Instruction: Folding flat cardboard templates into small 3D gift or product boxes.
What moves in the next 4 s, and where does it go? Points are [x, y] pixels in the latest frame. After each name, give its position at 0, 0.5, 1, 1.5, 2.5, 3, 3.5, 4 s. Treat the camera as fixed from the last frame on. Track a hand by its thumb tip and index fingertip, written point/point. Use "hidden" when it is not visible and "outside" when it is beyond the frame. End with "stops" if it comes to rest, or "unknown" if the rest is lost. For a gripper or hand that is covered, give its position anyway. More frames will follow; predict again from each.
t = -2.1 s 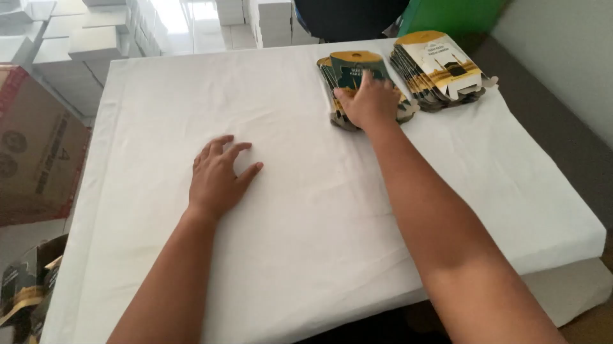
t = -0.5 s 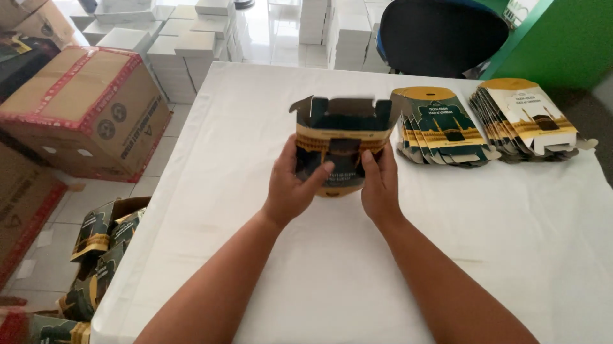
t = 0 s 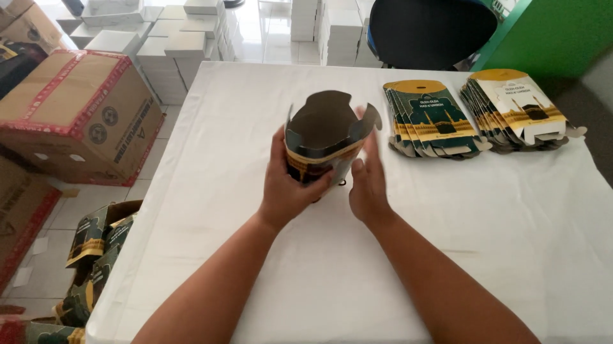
dark green and gold cardboard gift box: [324, 143] [331, 155] [323, 160] [311, 156] [324, 158] [329, 153] [322, 161] [332, 149]
left hand: [337, 175]/[295, 118] [338, 186]/[317, 155] [310, 173]/[313, 161] [286, 144]/[300, 128] [320, 185]/[312, 174] [321, 184]/[313, 175] [305, 159]/[285, 106] [324, 177]/[306, 145]
right hand: [358, 159]/[360, 112] [351, 166]/[346, 142] [353, 168]/[346, 149] [347, 180]/[344, 156] [331, 184]/[319, 176] [324, 183]/[321, 175] [340, 187]/[337, 179] [388, 147]/[361, 130]

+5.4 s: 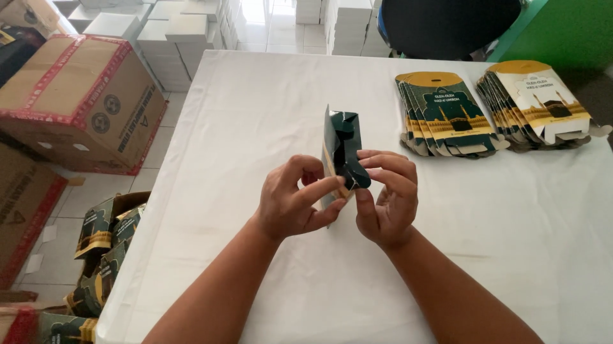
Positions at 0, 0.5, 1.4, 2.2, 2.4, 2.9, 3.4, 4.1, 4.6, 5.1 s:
dark green and gold cardboard gift box: [342, 161] [335, 160] [334, 141] [342, 154] [347, 155] [344, 153] [327, 149] [321, 150] [335, 138] [331, 149]
left hand: [341, 199]/[344, 180] [337, 193]/[335, 174] [313, 157]/[300, 132] [334, 176]/[335, 152] [339, 177]/[332, 158] [337, 174]/[330, 161] [332, 167]/[332, 157] [330, 165]/[324, 161] [320, 155]/[311, 140] [348, 198]/[309, 108]
right hand: [359, 187]/[368, 176] [346, 187]/[347, 183] [367, 187]/[382, 152] [338, 165]/[345, 161] [349, 155]/[353, 159] [353, 155]/[357, 164] [347, 163]/[345, 145] [337, 174]/[341, 149] [356, 155]/[369, 132] [338, 192]/[346, 162]

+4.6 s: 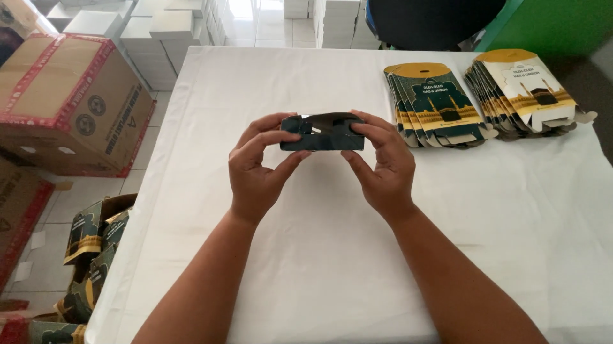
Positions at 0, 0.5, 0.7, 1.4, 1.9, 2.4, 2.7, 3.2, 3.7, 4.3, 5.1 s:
dark green and gold cardboard gift box: [322, 133] [318, 144] [326, 155] [331, 155] [327, 135] [330, 152] [325, 151] [331, 146] [318, 108] [327, 153] [294, 144]
left hand: [308, 150]/[297, 135] [337, 193]/[293, 103] [339, 193]/[315, 115] [337, 190]/[324, 152] [340, 185]/[326, 125] [327, 183]/[313, 146] [327, 195]/[312, 155] [326, 175]/[316, 134] [281, 125]/[279, 117] [345, 200]/[312, 113] [303, 154]/[291, 105]
right hand: [344, 149]/[356, 125] [327, 187]/[334, 157] [349, 175]/[337, 154] [344, 157]/[352, 127] [327, 161]/[364, 116] [334, 184]/[364, 130] [325, 182]/[350, 146] [329, 171]/[357, 140] [350, 137]/[380, 105] [350, 181]/[353, 106] [363, 145]/[360, 139]

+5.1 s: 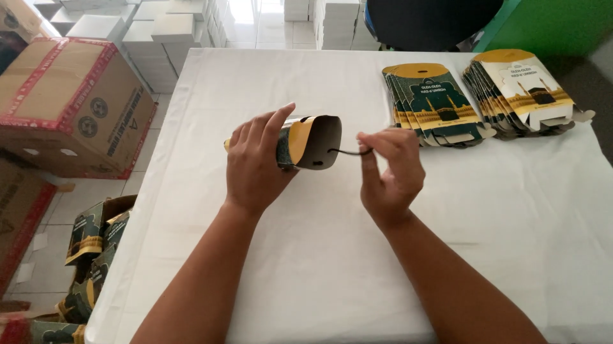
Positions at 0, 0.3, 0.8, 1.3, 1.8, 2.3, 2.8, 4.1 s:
dark green and gold cardboard gift box: [292, 143] [307, 152] [312, 153] [312, 152] [313, 153] [314, 159] [316, 155] [174, 151]
left hand: [302, 153]/[290, 105] [315, 162]/[301, 111] [305, 156]/[309, 122] [304, 156]/[281, 125] [303, 155]/[283, 124] [313, 154]/[300, 158] [301, 142]/[298, 141] [174, 179]/[142, 145]
right hand: [360, 144]/[357, 138] [341, 179]/[327, 144] [347, 157]/[342, 147] [338, 153]/[351, 126] [339, 155]/[348, 123] [318, 163]/[310, 139] [353, 146]/[348, 129] [310, 177]/[314, 158]

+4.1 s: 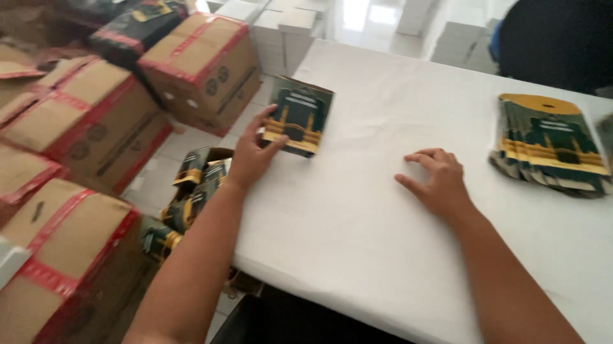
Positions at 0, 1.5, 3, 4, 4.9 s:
dark green and gold cardboard gift box: [558, 141] [575, 137] [447, 125] [456, 132] [448, 135]
left hand: [290, 139]/[275, 105] [412, 172]/[416, 157] [404, 142]/[401, 128] [443, 177]/[413, 107] [409, 133]/[420, 122]
right hand: [399, 175]/[407, 160] [534, 142]/[549, 133] [503, 149]/[474, 155] [462, 155]/[465, 136] [480, 161]/[505, 136]

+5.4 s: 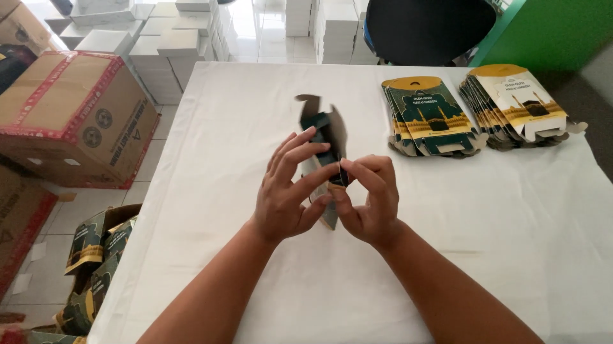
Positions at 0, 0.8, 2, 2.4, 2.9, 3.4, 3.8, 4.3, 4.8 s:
dark green and gold cardboard gift box: [324, 158] [342, 161] [320, 160] [340, 150] [318, 155] [317, 156] [315, 155] [316, 149] [324, 158]
left hand: [333, 197]/[342, 167] [345, 200]/[330, 167] [288, 164]/[272, 118] [331, 189]/[330, 171] [321, 199]/[330, 189] [323, 197]/[323, 192] [322, 195]/[320, 188] [323, 180]/[297, 160] [311, 172]/[301, 155]
right hand: [337, 190]/[345, 161] [358, 175]/[374, 168] [314, 202]/[350, 169] [355, 159]/[349, 142] [334, 190]/[331, 180] [328, 192]/[338, 178] [332, 186]/[332, 182] [327, 209]/[313, 176] [363, 173]/[350, 158]

